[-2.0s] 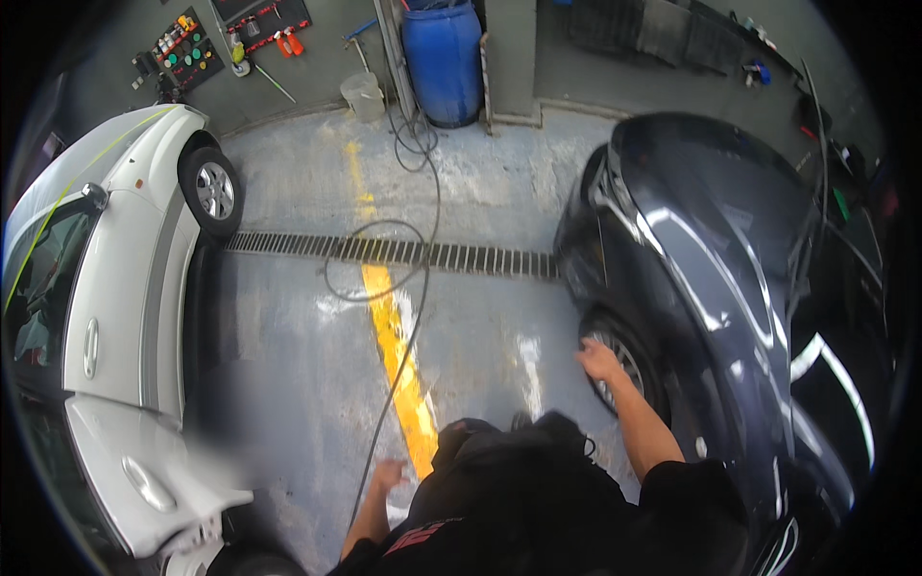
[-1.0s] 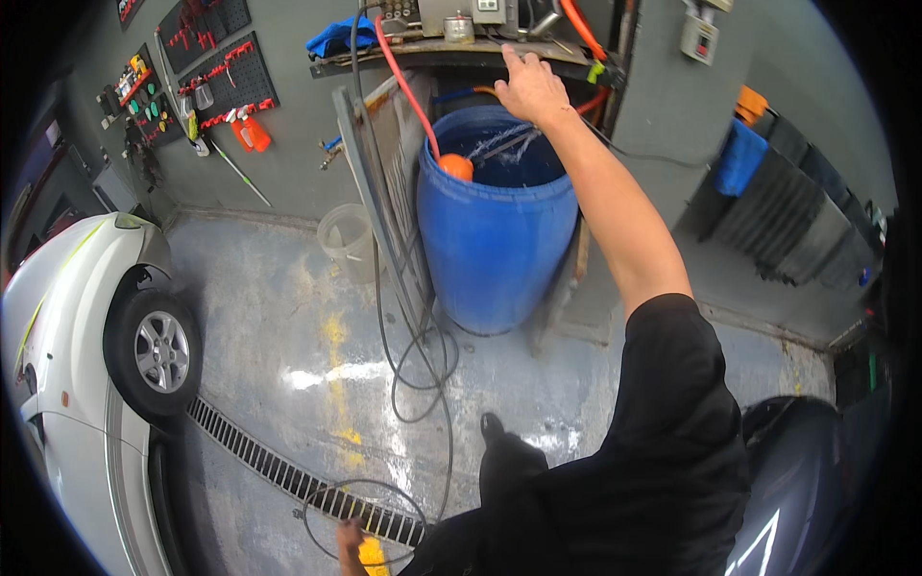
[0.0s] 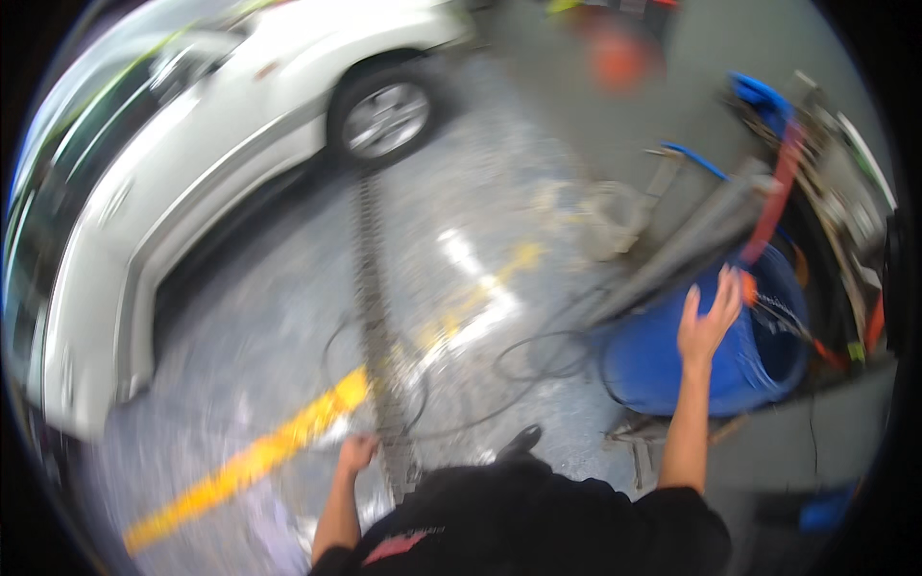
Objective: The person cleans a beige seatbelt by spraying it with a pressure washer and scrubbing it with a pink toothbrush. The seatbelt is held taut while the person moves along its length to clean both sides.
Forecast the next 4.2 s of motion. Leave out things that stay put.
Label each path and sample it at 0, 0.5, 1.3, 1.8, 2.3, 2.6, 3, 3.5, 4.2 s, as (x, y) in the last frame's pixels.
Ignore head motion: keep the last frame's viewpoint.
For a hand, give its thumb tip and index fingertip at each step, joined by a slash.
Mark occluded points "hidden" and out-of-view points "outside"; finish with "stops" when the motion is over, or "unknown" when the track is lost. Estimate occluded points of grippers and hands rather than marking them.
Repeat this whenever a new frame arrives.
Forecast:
left hand: (378, 439)/(375, 449) (268, 504)/(273, 507) outside/(289, 574) unknown
right hand: (697, 290)/(726, 266) (444, 448)/(448, 424) (161, 498)/(158, 493) (182, 458)/(186, 455) (107, 485)/(108, 480) (125, 471)/(127, 471) (101, 457)/(104, 455) (85, 438)/(89, 438) (79, 386)/(83, 383)

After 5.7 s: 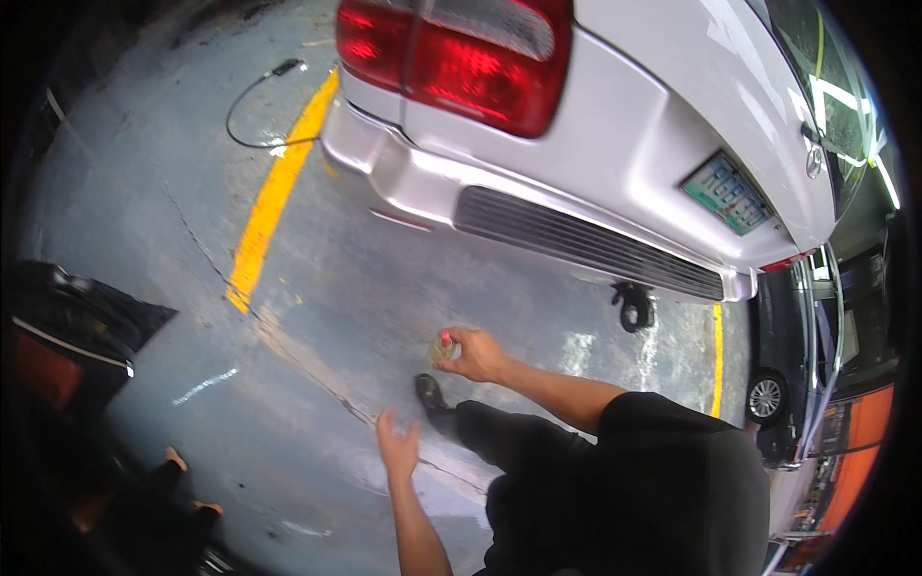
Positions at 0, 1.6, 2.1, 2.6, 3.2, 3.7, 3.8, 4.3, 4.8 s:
pink toothbrush: (447, 340) outside outside outside hidden hidden hidden hidden hidden
small bottle of yellowish cleaner: (439, 353) (274, 1) outside outside (357, 16) (352, 30) stops
left hand: (415, 429)/(390, 413) (275, 14)/(278, 9) outside outside (355, 17)/(359, 15) (354, 30)/(356, 29) stops
right hand: (439, 363)/(441, 338) outside outside outside (359, 7)/(362, 8) (354, 19)/(356, 20) (352, 21)/(354, 22) (352, 23)/(353, 24) (354, 14)/(356, 14)

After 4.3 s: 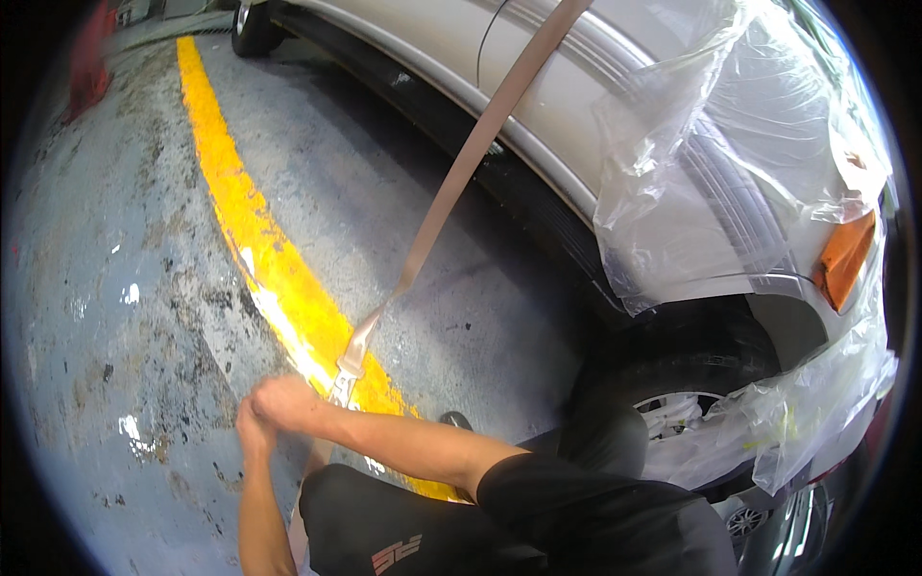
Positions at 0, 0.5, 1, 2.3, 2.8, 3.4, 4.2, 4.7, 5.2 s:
pink toothbrush: hidden hidden (294, 374) (537, 336) (604, 167) (587, 82) (579, 78) (517, 120) (578, 50)
beige seatbelt: (411, 268) (411, 268) hidden (536, 136) (612, 122) (634, 129) (629, 123) (612, 100) (614, 88)
left hand: (275, 404)/(265, 394) (281, 410)/(265, 396) (281, 413)/(262, 396) (485, 138)/(477, 149) (491, 145)/(475, 165) (486, 134)/(474, 164) (479, 127)/(465, 154) (468, 119)/(441, 142) (457, 106)/(442, 138)
right hand: (273, 407)/(277, 406) (272, 400)/(273, 389) (314, 372)/(318, 362) (570, 348)/(565, 346) (623, 196)/(603, 200) (600, 118)/(582, 123) (591, 114)/(571, 123) (562, 129)/(541, 137) (587, 81)/(562, 84)

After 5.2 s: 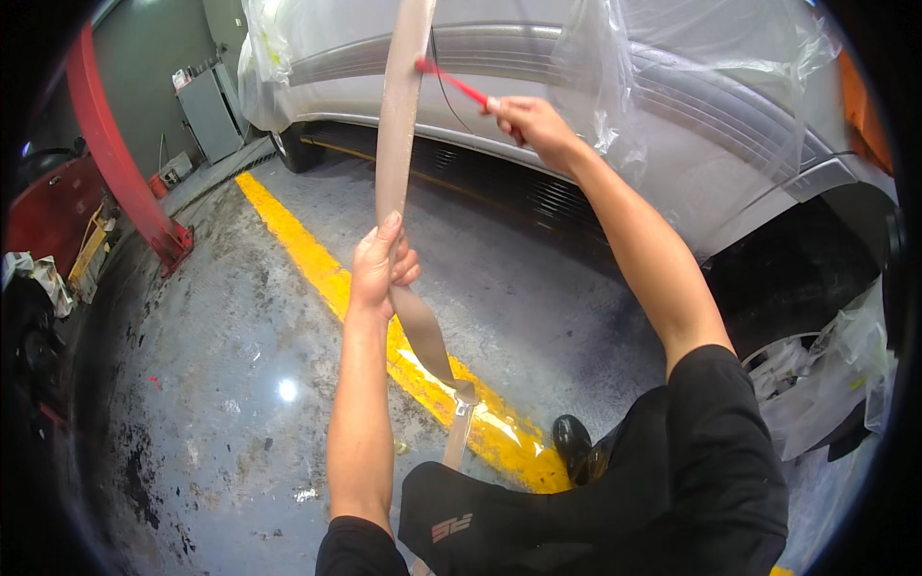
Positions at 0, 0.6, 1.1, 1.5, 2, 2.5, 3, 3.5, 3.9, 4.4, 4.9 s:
pink toothbrush: (464, 88) (426, 137) (441, 106) (462, 114) (470, 62) (433, 191) (433, 111) (453, 75) (458, 49) (444, 252) (463, 263)
beige seatbelt: (390, 194) (385, 223) (386, 215) (396, 190) (400, 193) (381, 210) (391, 201) (402, 205) (401, 207) (403, 266) (409, 289)
left hand: (387, 214)/(393, 237) (393, 229)/(409, 245) (383, 219)/(409, 244) (388, 212)/(403, 244) (409, 214)/(409, 241) (393, 222)/(394, 244) (400, 229)/(392, 241) (412, 231)/(412, 245) (406, 234)/(409, 248) (415, 289)/(415, 307) (414, 307)/(409, 316)
right hand: (485, 109)/(477, 121) (463, 141)/(462, 149) (479, 110)/(485, 112) (495, 124)/(496, 133) (498, 90)/(502, 109) (470, 189)/(476, 195) (464, 116)/(475, 116) (484, 106)/(491, 111) (481, 83)/(493, 85) (480, 245)/(489, 240) (499, 282)/(503, 276)

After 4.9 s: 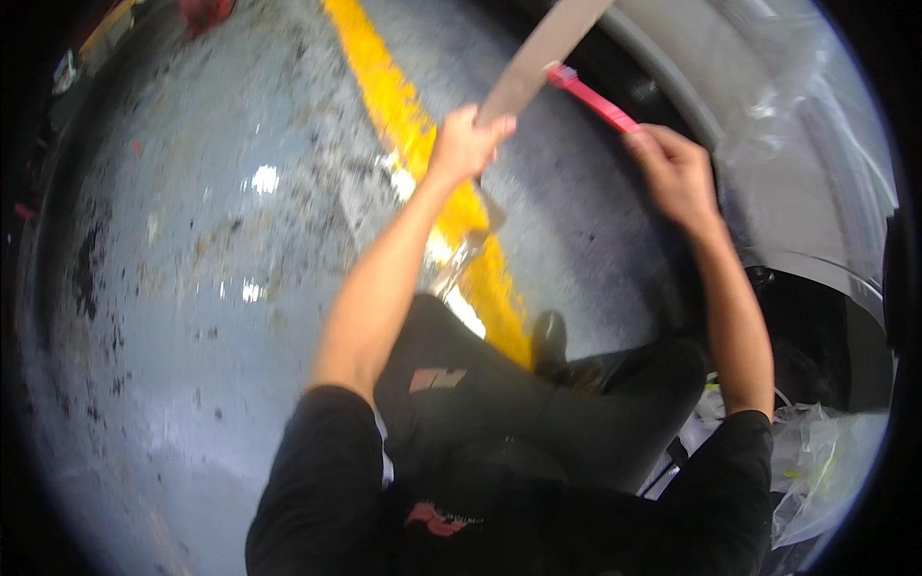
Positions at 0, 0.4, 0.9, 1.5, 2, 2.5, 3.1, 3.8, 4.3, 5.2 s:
pink toothbrush: (594, 101) (425, 261) (387, 249) hidden hidden hidden (399, 243) (536, 89) (575, 63) (556, 124)
beige seatbelt: (507, 95) (441, 70) (433, 69) (417, 69) (418, 75) (424, 82) (431, 89) (466, 106) (473, 114) (491, 139)
left hand: (506, 115)/(486, 123) (457, 84)/(445, 86) (448, 87)/(434, 90) (429, 84)/(416, 95) (420, 97)/(416, 104) (427, 105)/(423, 115) (433, 109)/(430, 117) (465, 128)/(462, 138) (465, 137)/(465, 147) (477, 162)/(484, 162)
right hand: (626, 141)/(623, 139) (455, 261)/(461, 259) (407, 250)/(408, 247) (371, 248)/(369, 251) (380, 255)/(376, 256) (386, 243)/(381, 240) (415, 225)/(417, 225) (579, 113)/(580, 102) (603, 103)/(602, 102) (584, 162)/(584, 156)

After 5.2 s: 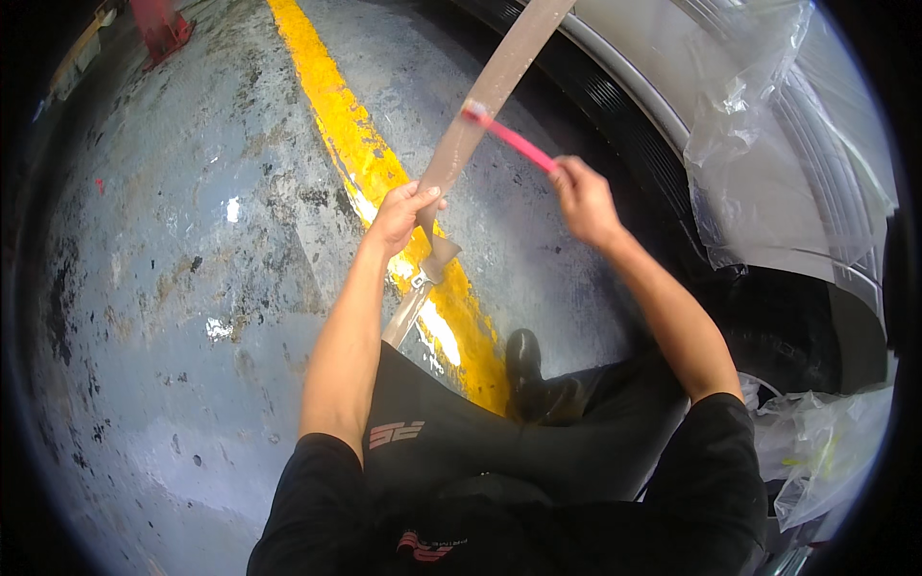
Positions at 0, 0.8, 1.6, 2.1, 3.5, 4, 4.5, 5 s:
pink toothbrush: (516, 141) (493, 217) (485, 219) (502, 215) (506, 214) (467, 250) (450, 285) (468, 267)
beige seatbelt: (448, 161) (479, 169) (470, 162) (483, 184) (461, 230) (450, 225) (452, 236) (458, 233)
left hand: (434, 186)/(442, 186) (449, 214)/(453, 210) (429, 227)/(436, 223) (439, 263)/(436, 254) (419, 292)/(418, 295) (411, 288)/(403, 295) stops
right hand: (548, 179)/(547, 173) (532, 223)/(536, 218) (527, 224)/(530, 219) (532, 240)/(538, 237) (524, 232)/(528, 232) (488, 274)/(492, 275) (471, 300)/(480, 300) (479, 296)/(487, 297)

